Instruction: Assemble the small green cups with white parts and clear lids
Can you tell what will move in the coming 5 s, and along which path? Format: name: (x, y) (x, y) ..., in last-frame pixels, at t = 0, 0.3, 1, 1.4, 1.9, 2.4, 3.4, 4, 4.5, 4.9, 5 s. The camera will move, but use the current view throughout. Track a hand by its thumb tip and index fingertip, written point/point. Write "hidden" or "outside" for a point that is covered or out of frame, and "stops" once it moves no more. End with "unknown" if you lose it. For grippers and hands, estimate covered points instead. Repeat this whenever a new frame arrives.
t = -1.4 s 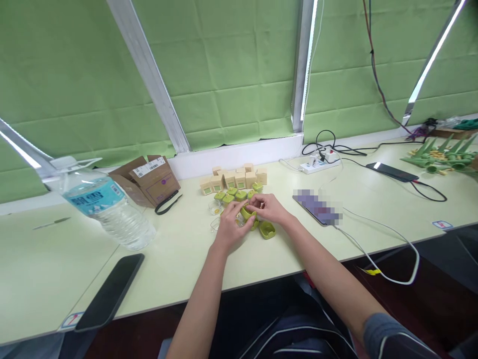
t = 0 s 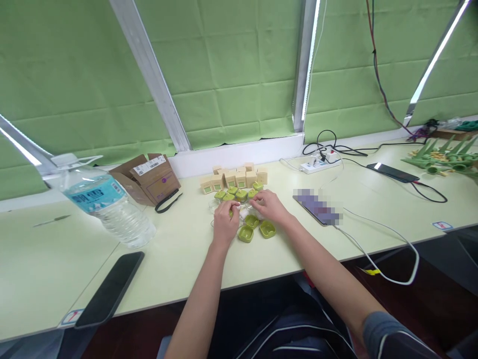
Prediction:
small green square cup: (241, 194) (241, 194) (241, 194) (251, 192) (244, 195) (240, 201) (237, 201) (242, 204) (237, 202) stops
left hand: (234, 206)/(240, 207) (235, 207)/(241, 208) (242, 207)/(247, 208) (232, 200)/(238, 199) (241, 203)/(239, 191) (244, 207)/(241, 195) (232, 201)/(233, 204) (235, 204)/(234, 208) (232, 202)/(232, 207) (228, 201)/(228, 204) (228, 201)/(228, 204)
right hand: (250, 201)/(252, 206) (258, 196)/(254, 195) (253, 193)/(253, 193) (254, 189)/(252, 190) (248, 190)/(247, 191) (244, 196)/(241, 194) (240, 210)/(235, 192) (238, 213)/(234, 197) (240, 212)/(235, 195) (241, 208)/(238, 192) (241, 207)/(239, 191)

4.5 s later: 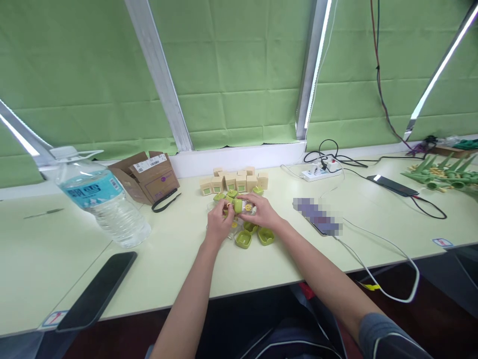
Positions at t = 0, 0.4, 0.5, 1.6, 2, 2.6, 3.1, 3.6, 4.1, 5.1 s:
left hand: (232, 206)/(231, 210) (228, 204)/(228, 208) (228, 204)/(228, 207) (229, 204)/(229, 208) (229, 204)/(229, 208) (230, 204)/(230, 208) (230, 204)/(230, 208) (233, 205)/(233, 208) (231, 204)/(232, 205) (237, 208)/(237, 197)
right hand: (239, 216)/(235, 198) (241, 212)/(238, 195) (241, 211)/(239, 195) (257, 195)/(260, 192) (251, 199)/(255, 199) (254, 197)/(253, 199) (242, 204)/(240, 206) (236, 214)/(242, 209) (238, 214)/(245, 207) (239, 212)/(243, 201)

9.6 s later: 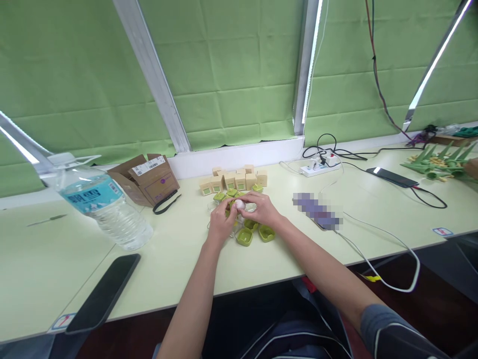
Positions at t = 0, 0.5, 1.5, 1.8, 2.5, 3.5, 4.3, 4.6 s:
small green square cup: (229, 207) (235, 205) (235, 204) (235, 203) (235, 204) (235, 204) (237, 206) (240, 202)
small white round part: (239, 204) (242, 202) (247, 195) (252, 191) (264, 192) hidden hidden hidden
right hand: (240, 209)/(234, 200) (241, 207)/(237, 197) (246, 199)/(244, 191) (251, 194)/(249, 186) (263, 196)/(263, 188) (260, 196)/(260, 188) (240, 207)/(238, 203) (243, 206)/(240, 206)

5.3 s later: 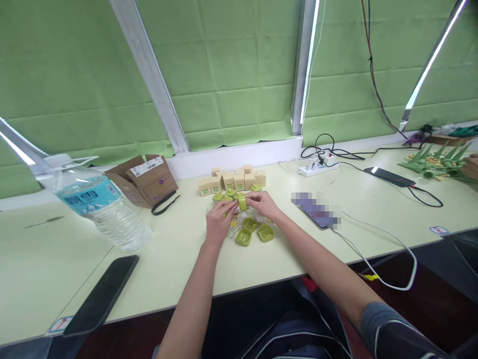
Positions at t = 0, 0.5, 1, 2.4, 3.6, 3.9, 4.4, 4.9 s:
small green square cup: (242, 202) (241, 203) (241, 202) (239, 206) (231, 203) stops
left hand: (236, 206)/(239, 202) (235, 207)/(239, 204) (235, 208)/(237, 198) (242, 212)/(243, 199) (235, 208)/(231, 196) stops
right hand: (243, 201)/(240, 203) (240, 205)/(239, 208) (241, 203)/(240, 205) (241, 206)/(241, 208) (256, 195)/(254, 196) (258, 196)/(256, 200) (257, 195)/(258, 202) (244, 208)/(239, 203)

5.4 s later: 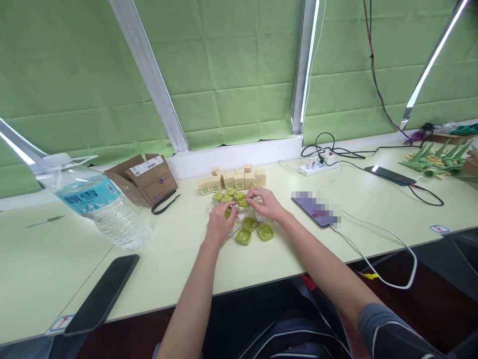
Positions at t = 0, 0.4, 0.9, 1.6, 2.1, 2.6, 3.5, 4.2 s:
small green square cup: (243, 201) (255, 189) hidden hidden hidden hidden hidden (272, 205)
small green square cup: (238, 195) (238, 195) (238, 195) (238, 195) (238, 195) (238, 195) (237, 194) (235, 207)
right hand: (247, 200)/(247, 204) (258, 193)/(259, 195) (270, 196)/(272, 197) (264, 195)/(266, 201) (267, 196)/(268, 201) (247, 195)/(247, 197) (238, 187)/(237, 189) (238, 201)/(235, 201)

